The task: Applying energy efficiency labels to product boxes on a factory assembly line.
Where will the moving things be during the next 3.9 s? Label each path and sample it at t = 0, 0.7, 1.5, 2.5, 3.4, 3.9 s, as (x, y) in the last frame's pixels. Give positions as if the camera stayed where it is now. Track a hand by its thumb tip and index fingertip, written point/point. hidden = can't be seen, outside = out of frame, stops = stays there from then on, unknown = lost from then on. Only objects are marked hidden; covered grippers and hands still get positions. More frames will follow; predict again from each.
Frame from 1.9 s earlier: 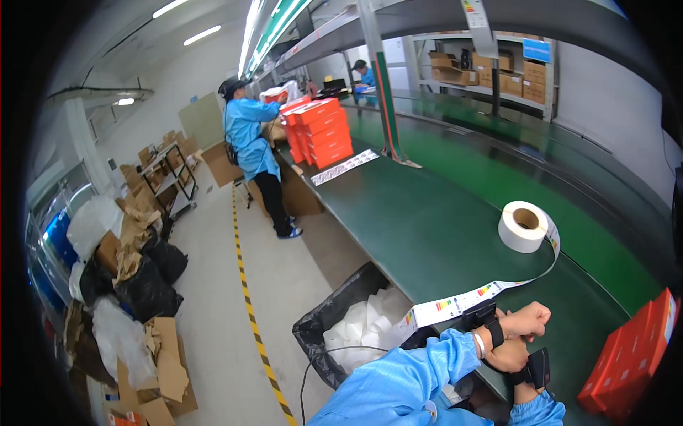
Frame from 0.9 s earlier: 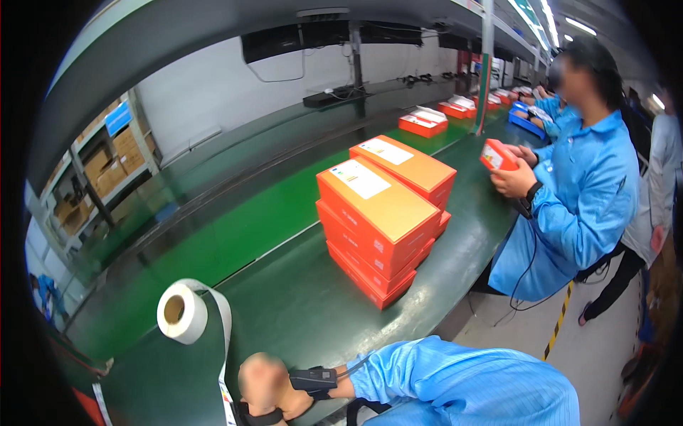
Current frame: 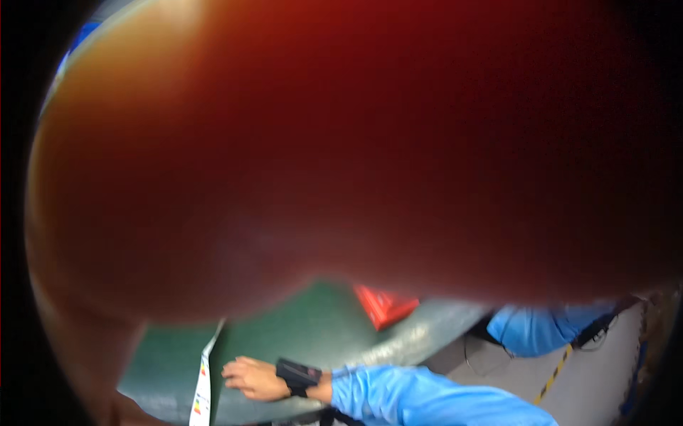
double stack of red product boxes: (384, 304) (377, 274) (474, 241) (650, 313) (646, 318) (646, 318)
right hand: (246, 394)/(229, 387) (319, 337)/(319, 302) (432, 298)/(437, 271) (609, 340)/(611, 332) (596, 315)/(605, 292) (600, 357)/(617, 324)

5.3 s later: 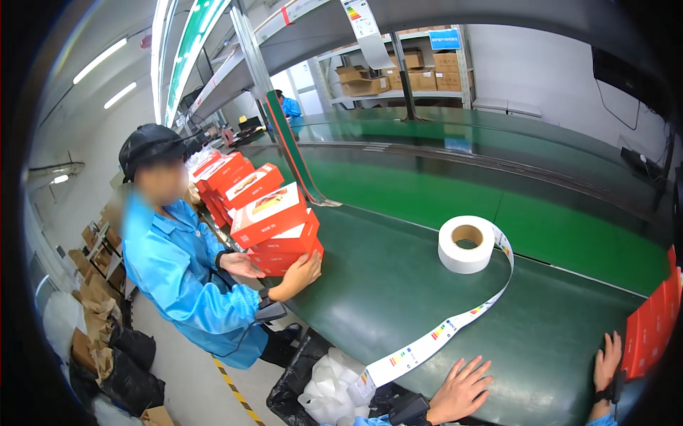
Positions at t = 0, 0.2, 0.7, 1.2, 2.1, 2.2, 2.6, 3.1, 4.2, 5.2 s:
white energy label strip on a roll: (448, 328) (448, 328) (448, 328) (448, 328) (441, 303) (428, 297) (408, 268) (386, 285) (425, 315) (448, 252)
left hand: (485, 392)/(488, 377) (474, 375)/(478, 360) (462, 368)/(463, 356) (555, 342)/(564, 321) (392, 338)/(390, 306) (374, 336)/(379, 312) (320, 314)/(332, 286) (253, 330)/(264, 321) (259, 328)/(270, 322) (427, 302)/(423, 236)
right hand: (602, 358)/(609, 337) (553, 313)/(557, 289) (488, 309)/(490, 286) (478, 320)/(481, 297) (490, 301)/(483, 276) (486, 288)/(471, 269) (467, 232)/(466, 231) (466, 201)/(452, 184) (486, 200)/(471, 192) (464, 214)/(460, 212)

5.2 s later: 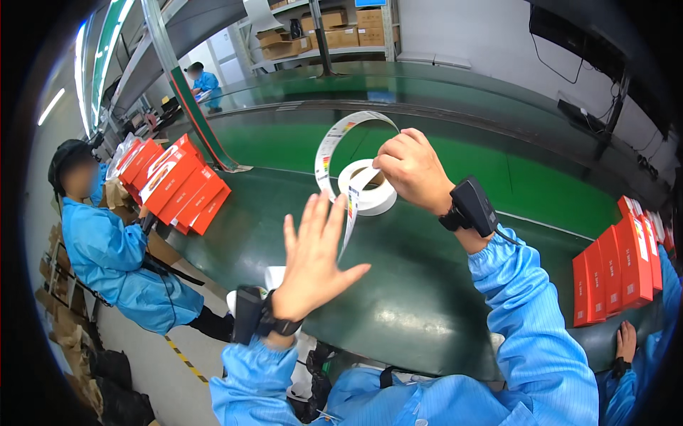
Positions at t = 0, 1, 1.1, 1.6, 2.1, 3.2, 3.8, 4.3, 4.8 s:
white energy label strip on a roll: (351, 208) (338, 287) (317, 290) (346, 299) (317, 274) (344, 260) (308, 269) (328, 236) (316, 290)
left hand: (358, 267)/(338, 196) (175, 321)/(178, 286) (132, 330)/(138, 309) (230, 367)/(225, 372) (224, 333)/(221, 338) (282, 302)/(290, 305) (303, 339)/(312, 324) (228, 362)/(232, 359) (265, 355)/(257, 330)
right hand: (384, 168)/(379, 166) (411, 214)/(401, 205) (402, 230)/(388, 214) (373, 240)/(368, 240) (403, 250)/(400, 250) (401, 237)/(402, 237) (325, 224)/(317, 210) (421, 139)/(411, 121) (344, 287)/(313, 269)

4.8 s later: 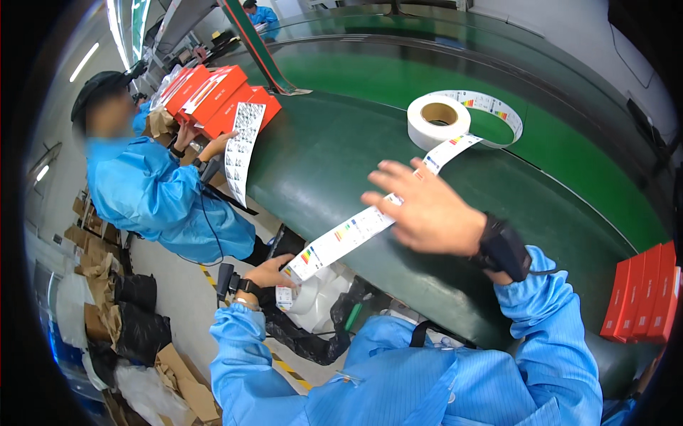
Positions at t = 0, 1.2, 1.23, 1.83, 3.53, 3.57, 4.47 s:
white energy label strip on a roll: (363, 225) (396, 187) (393, 189) (346, 208) (451, 176) stops
left hand: (297, 287)/(293, 259) (273, 300)/(279, 293) (268, 298)/(274, 290) (334, 231)/(344, 227) (474, 198)/(471, 213) stops
right hand: (401, 223)/(372, 197) (443, 50)/(431, 49) (433, 58)/(421, 54) (348, 233)/(316, 165) (486, 281)/(474, 262) (487, 280)/(474, 262) (475, 282)/(468, 266)

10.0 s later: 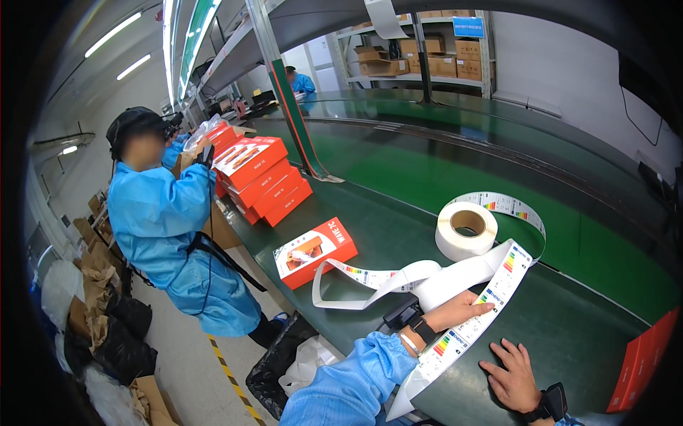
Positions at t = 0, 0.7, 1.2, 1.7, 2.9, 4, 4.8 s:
white energy label strip on a roll: (477, 284) (477, 285) (477, 285) (477, 285) (475, 286) (337, 280) (407, 333)
red and white product box: (315, 252) (315, 252) (315, 252) (315, 252) (315, 252) (324, 245) (459, 281)
left hand: (494, 306)/(483, 322) (494, 306)/(485, 320) (494, 306)/(484, 321) (494, 306)/(485, 320) (487, 306)/(493, 305) (301, 271)/(290, 239) (382, 314)/(396, 280)

